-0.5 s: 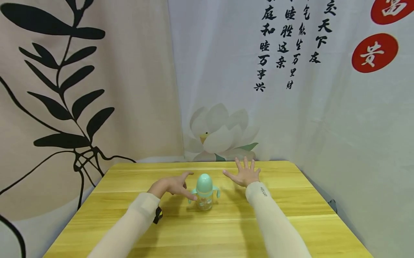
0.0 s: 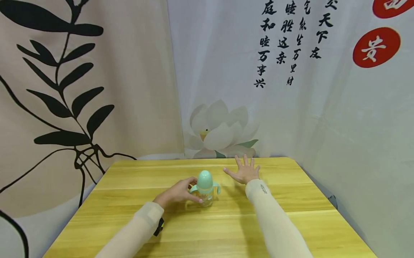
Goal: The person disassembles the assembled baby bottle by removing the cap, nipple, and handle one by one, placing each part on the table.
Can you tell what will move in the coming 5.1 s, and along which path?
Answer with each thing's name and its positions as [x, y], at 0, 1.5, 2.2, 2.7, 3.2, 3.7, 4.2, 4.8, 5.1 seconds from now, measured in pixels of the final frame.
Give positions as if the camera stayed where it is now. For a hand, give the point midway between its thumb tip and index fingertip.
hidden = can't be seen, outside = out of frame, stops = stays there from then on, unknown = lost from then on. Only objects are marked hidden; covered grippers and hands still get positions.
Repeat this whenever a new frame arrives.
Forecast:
clear baby bottle body: [206, 199] [196, 173] [201, 170] [201, 170] [194, 169] [189, 163] [191, 164] [197, 170] [203, 175]
mint green dome cap: [205, 179] [205, 153] [215, 154] [218, 152] [225, 150] [237, 170] [242, 179] stops
yellow-collared nipple with straw: hidden [203, 160] [212, 160] [212, 158] [206, 157] [199, 151] [202, 151] [208, 159] [215, 165]
mint green bottle handle: [205, 190] [200, 163] [209, 163] [208, 163] [202, 162] [197, 156] [199, 157] [204, 163] [209, 168]
left hand: [198, 191] [193, 170] [201, 174] [200, 176] [194, 174] [189, 169] [191, 169] [196, 173] [201, 178]

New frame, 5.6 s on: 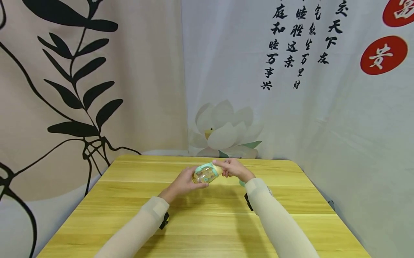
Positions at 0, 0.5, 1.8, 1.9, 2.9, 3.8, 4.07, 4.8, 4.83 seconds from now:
clear baby bottle body: [204, 176] [203, 175] [205, 175] [206, 174] [202, 178] [199, 176] [197, 166] [203, 174] [203, 174]
yellow-collared nipple with straw: [218, 169] [217, 170] [219, 163] [220, 162] [221, 172] [215, 164] [214, 156] [221, 171] [221, 171]
mint green bottle handle: [213, 170] [212, 170] [214, 168] [214, 166] [214, 174] [209, 168] [208, 161] [214, 172] [214, 171]
left hand: [204, 178] [202, 178] [203, 177] [204, 177] [202, 178] [198, 174] [198, 168] [200, 172] [200, 172]
right hand: [215, 167] [212, 167] [214, 157] [216, 153] [215, 170] [210, 162] [216, 147] [216, 166] [216, 166]

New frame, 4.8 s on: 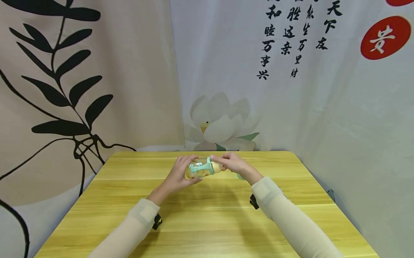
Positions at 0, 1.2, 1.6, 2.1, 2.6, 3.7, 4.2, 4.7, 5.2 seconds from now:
clear baby bottle body: [199, 170] [194, 175] [193, 166] [199, 170] [197, 170] [196, 172] [190, 174] [186, 173] [187, 176]
yellow-collared nipple with straw: [217, 166] [211, 161] [213, 156] [218, 163] [218, 163] [216, 153] [228, 143] [234, 154] [235, 163]
mint green bottle handle: [210, 167] [203, 167] [205, 161] [210, 165] [209, 167] [205, 166] [199, 169] [196, 169] [196, 170]
left hand: [196, 168] [192, 173] [193, 170] [196, 169] [197, 171] [194, 173] [186, 174] [184, 175] [183, 177]
right hand: [211, 162] [205, 161] [213, 149] [215, 160] [212, 161] [214, 153] [224, 142] [230, 154] [230, 164]

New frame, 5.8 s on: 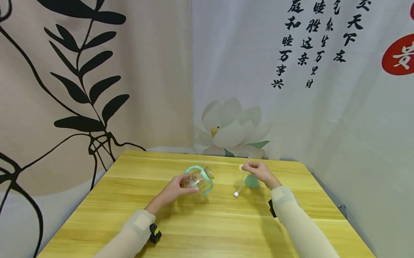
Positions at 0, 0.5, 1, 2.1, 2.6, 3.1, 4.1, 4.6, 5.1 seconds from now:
clear baby bottle body: [196, 181] [194, 180] [193, 180] [193, 180] [197, 170] [201, 166] [201, 167] [200, 166] [196, 165]
mint green bottle handle: [205, 176] [202, 175] [201, 174] [201, 174] [204, 164] [208, 158] [209, 158] [208, 157] [204, 155]
left hand: [193, 182] [192, 183] [191, 182] [190, 180] [195, 173] [199, 167] [199, 169] [198, 169] [194, 167]
right hand: [239, 166] [236, 172] [238, 169] [239, 167] [229, 163] [215, 165] [213, 171] [213, 168] [210, 165]

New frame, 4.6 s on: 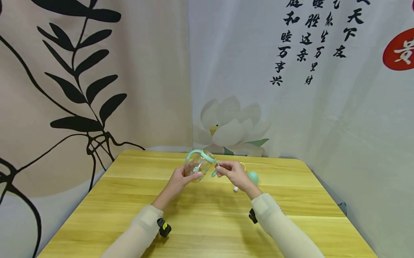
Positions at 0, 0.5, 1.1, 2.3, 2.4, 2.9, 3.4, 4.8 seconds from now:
clear baby bottle body: [198, 166] [194, 164] [190, 164] [187, 165] [187, 165] [187, 164] [187, 163] hidden
mint green bottle handle: [206, 156] [202, 154] [225, 142] [217, 170] stops
left hand: [196, 168] [192, 166] [186, 166] stops
right hand: [211, 167] [208, 164] [226, 155] [226, 178] [225, 178] [224, 173] [226, 170] unknown

